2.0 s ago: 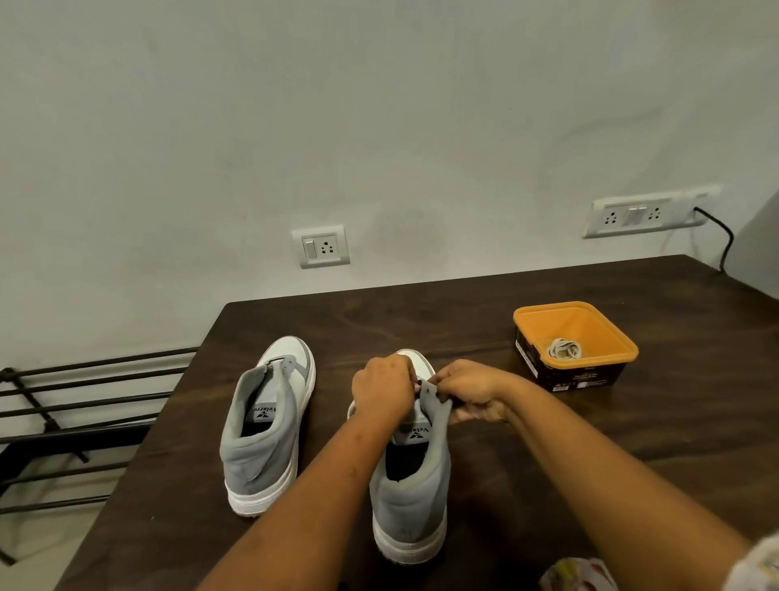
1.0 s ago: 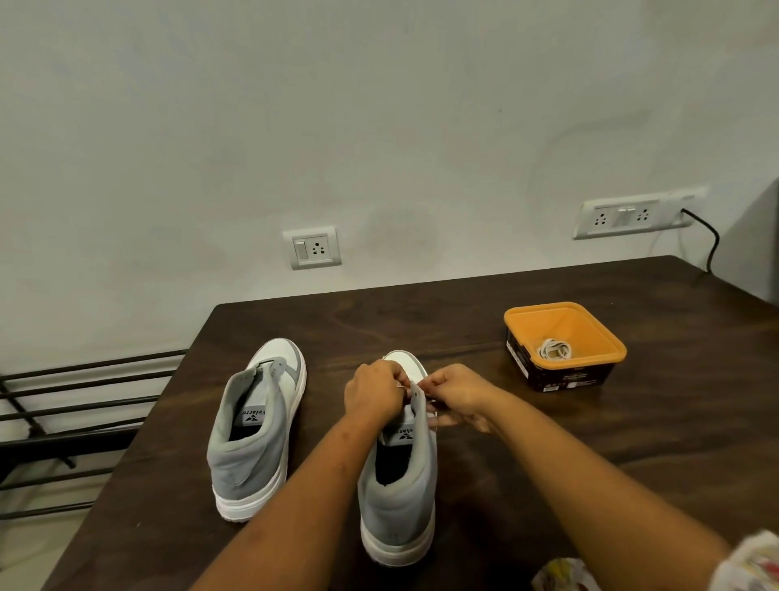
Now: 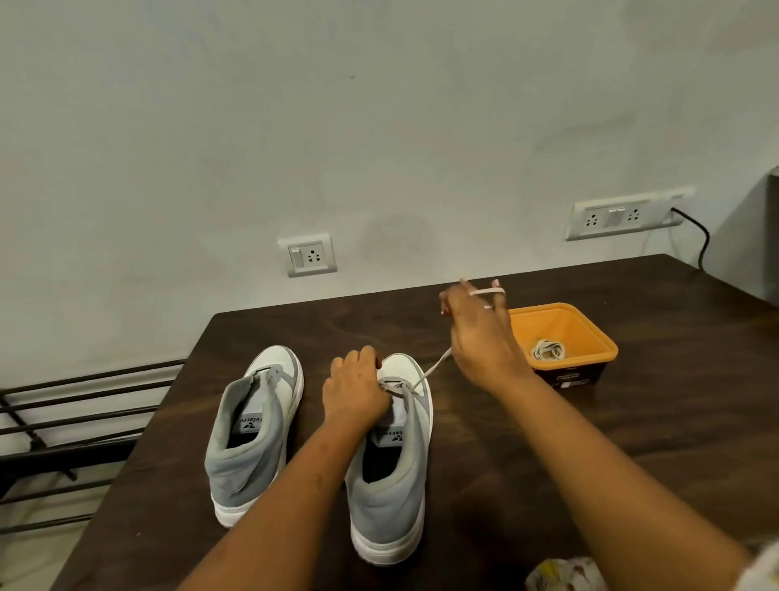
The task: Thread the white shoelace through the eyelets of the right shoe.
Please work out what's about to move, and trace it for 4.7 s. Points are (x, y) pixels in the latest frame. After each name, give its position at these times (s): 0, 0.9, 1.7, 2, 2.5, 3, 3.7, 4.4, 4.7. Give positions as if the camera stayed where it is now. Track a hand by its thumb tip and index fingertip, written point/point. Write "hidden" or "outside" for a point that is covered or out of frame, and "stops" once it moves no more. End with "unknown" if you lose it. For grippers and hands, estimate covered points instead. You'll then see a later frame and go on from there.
white shoelace: (436, 364) (434, 407) (392, 390) (379, 394) (366, 395) (360, 379) (355, 373) (345, 464) (344, 459)
left hand: (380, 382)/(377, 362) (415, 394)/(396, 414) (372, 407)/(375, 391) (368, 404)/(370, 392) (362, 396)/(374, 394) (333, 366)/(341, 358) (335, 357)/(340, 366) (343, 433)/(343, 427) (362, 414)/(361, 421)
right hand: (465, 313)/(445, 308) (428, 354)/(424, 363) (409, 387)/(397, 387) (391, 384)/(382, 386) (384, 386)/(382, 370) (386, 394)/(370, 391) (399, 390)/(375, 393) (396, 391)/(374, 396) (407, 388)/(376, 390)

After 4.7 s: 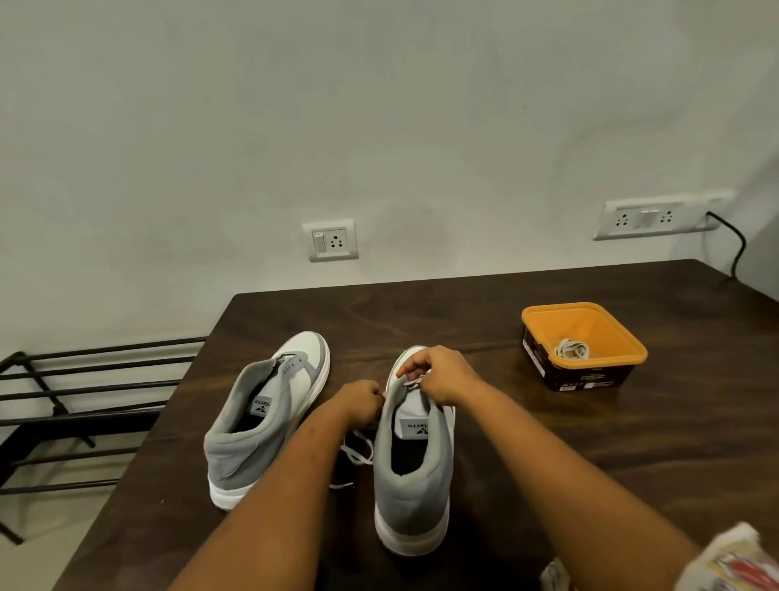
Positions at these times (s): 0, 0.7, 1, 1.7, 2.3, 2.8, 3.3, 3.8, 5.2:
grey and white sneaker: (414, 455) (422, 446) (422, 446) (422, 446) (426, 446) (427, 447) (427, 446) (427, 446) (433, 466)
white shoelace: (363, 444) (392, 362) (388, 360) (421, 371) (431, 377) (433, 380) (432, 377) (437, 374) (463, 395)
left hand: (382, 400)/(380, 408) (392, 311)/(388, 274) (345, 355)/(362, 340) (405, 364)/(414, 366) (427, 364)/(432, 360) (434, 363)/(434, 362) (430, 372)/(436, 376) (431, 366)/(432, 359) (427, 419)/(425, 394)
right hand: (430, 377)/(398, 377) (386, 374)/(377, 374) (435, 322)/(431, 345) (426, 376)/(436, 369) (453, 399)/(438, 391) (452, 398)/(438, 392) (446, 399)/(433, 390) (454, 378)/(443, 382) (479, 394)/(463, 395)

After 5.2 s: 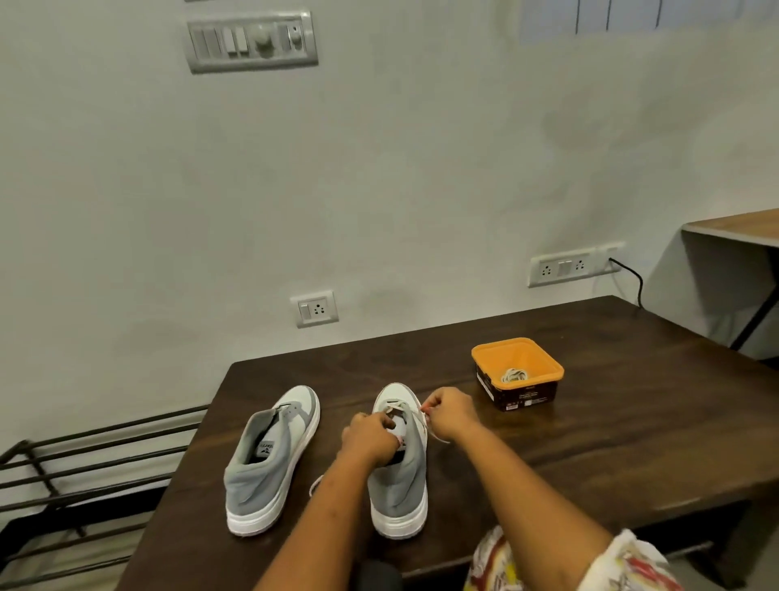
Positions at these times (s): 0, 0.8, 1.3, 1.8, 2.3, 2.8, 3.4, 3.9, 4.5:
white shoelace: (421, 414) (429, 438) (402, 411) (401, 408) (393, 403) (390, 404) (389, 404) (380, 407) (377, 410)
left hand: (395, 435)/(393, 418) (404, 442)/(396, 428) (416, 419)/(405, 414) (398, 425)/(400, 432) (376, 412)/(378, 405) (373, 413)/(378, 404) (365, 409)/(373, 405) (374, 418)/(380, 406) (374, 417)/(379, 410)
right hand: (432, 412)/(421, 414) (443, 424)/(435, 428) (422, 421)/(415, 421) (408, 417)/(401, 412) (401, 407)/(407, 397) (390, 408)/(401, 397) (388, 409)/(399, 397) (388, 401)/(388, 394) (387, 402)/(382, 385)

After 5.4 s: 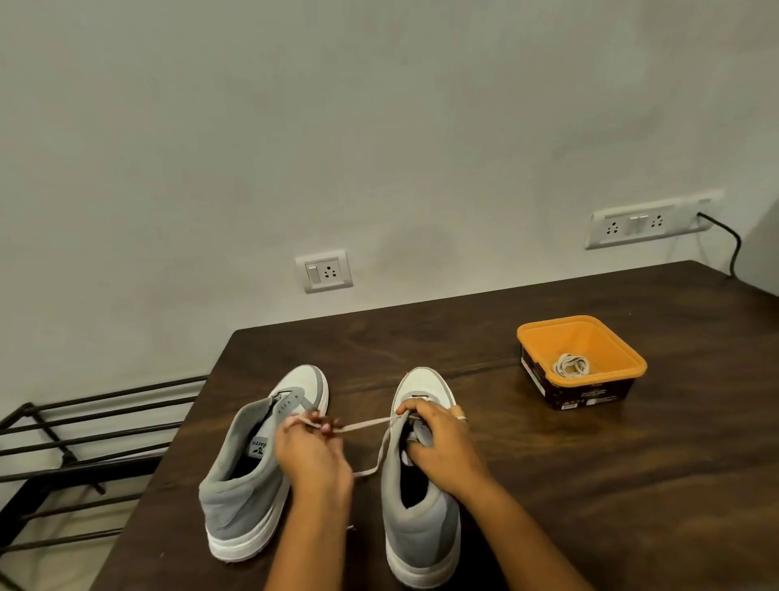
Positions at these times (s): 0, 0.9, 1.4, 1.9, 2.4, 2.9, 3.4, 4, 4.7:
white shoelace: (369, 424) (374, 454) (406, 412) (405, 415) (397, 384) (378, 410) (383, 397) (424, 400) (430, 411)
left hand: (301, 423)/(308, 407) (338, 477)/(355, 542) (390, 404)/(393, 426) (390, 425)/(400, 431) (395, 344)/(409, 323) (352, 408)/(363, 379) (348, 405)/(353, 379) (408, 402)/(424, 399) (424, 416)/(422, 430)
right hand: (411, 442)/(394, 412) (422, 438)/(428, 391) (437, 417)/(434, 400) (439, 416)/(437, 399) (387, 401)/(379, 412) (412, 405)/(410, 410) (410, 383)/(405, 400) (427, 398)/(429, 386) (440, 417)/(430, 431)

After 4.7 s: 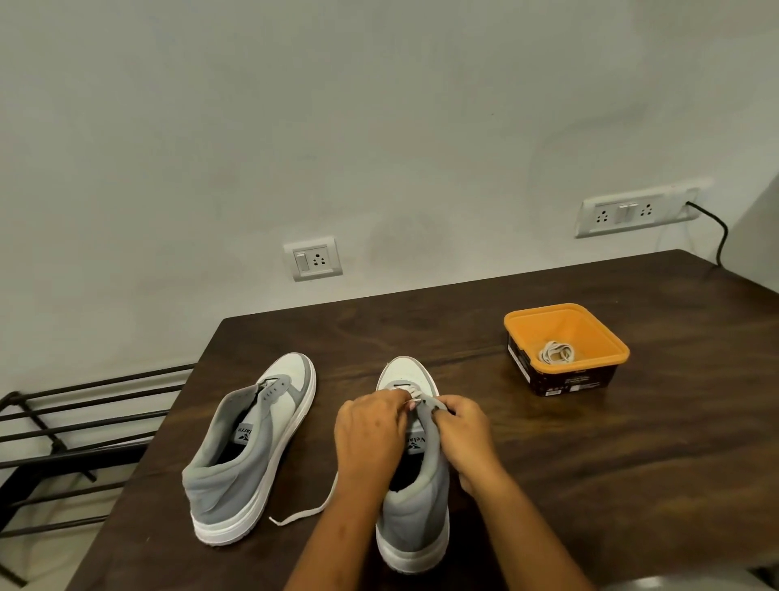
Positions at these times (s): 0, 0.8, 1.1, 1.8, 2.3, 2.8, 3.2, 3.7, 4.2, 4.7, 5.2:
white shoelace: (414, 397) (417, 392) (444, 396) (438, 401) (414, 403) (404, 398) (400, 395) (399, 395) (395, 399) (354, 401) (359, 429)
left hand: (408, 402)/(406, 416) (403, 414)/(410, 417) (400, 414)/(401, 390) (389, 405)/(388, 397) (412, 406)/(414, 413) (388, 413)/(387, 408) (377, 414)/(386, 411) (380, 413)/(391, 412) (378, 414)/(394, 409) (319, 398)/(329, 384) (337, 427)/(333, 433)
right hand: (425, 404)/(414, 417) (428, 399)/(419, 405) (524, 382)/(512, 366) (478, 335)/(470, 340) (425, 410)/(418, 406) (410, 402)/(413, 392) (394, 402)/(406, 392) (391, 404)/(404, 397) (390, 404)/(380, 395) (389, 399)/(376, 390) (414, 411)/(383, 387)

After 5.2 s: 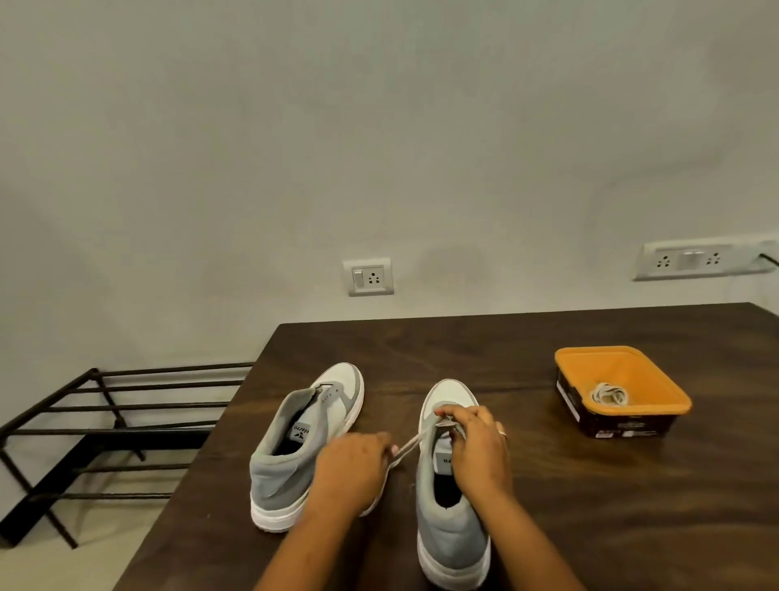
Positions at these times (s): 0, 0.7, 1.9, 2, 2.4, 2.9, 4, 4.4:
grey and white sneaker: (452, 486) (452, 488) (455, 490) (455, 490) (456, 489) (460, 491) (460, 494) (469, 497)
white shoelace: (410, 444) (432, 429) (440, 413) (452, 408) (463, 420) (468, 424) stops
left hand: (390, 438)/(384, 444) (414, 443)/(421, 445) (419, 396)/(408, 363) (452, 405)/(461, 381) (452, 407)/(457, 404) (459, 424)/(463, 427) (457, 418)/(461, 425) (436, 438)/(422, 404)
right hand: (463, 433)/(435, 407) (465, 425)/(465, 422) (454, 392)/(435, 392) (455, 393)/(442, 387) (453, 439)/(461, 423) (475, 433)/(470, 434) (479, 427)/(473, 435) (504, 411)/(491, 403)

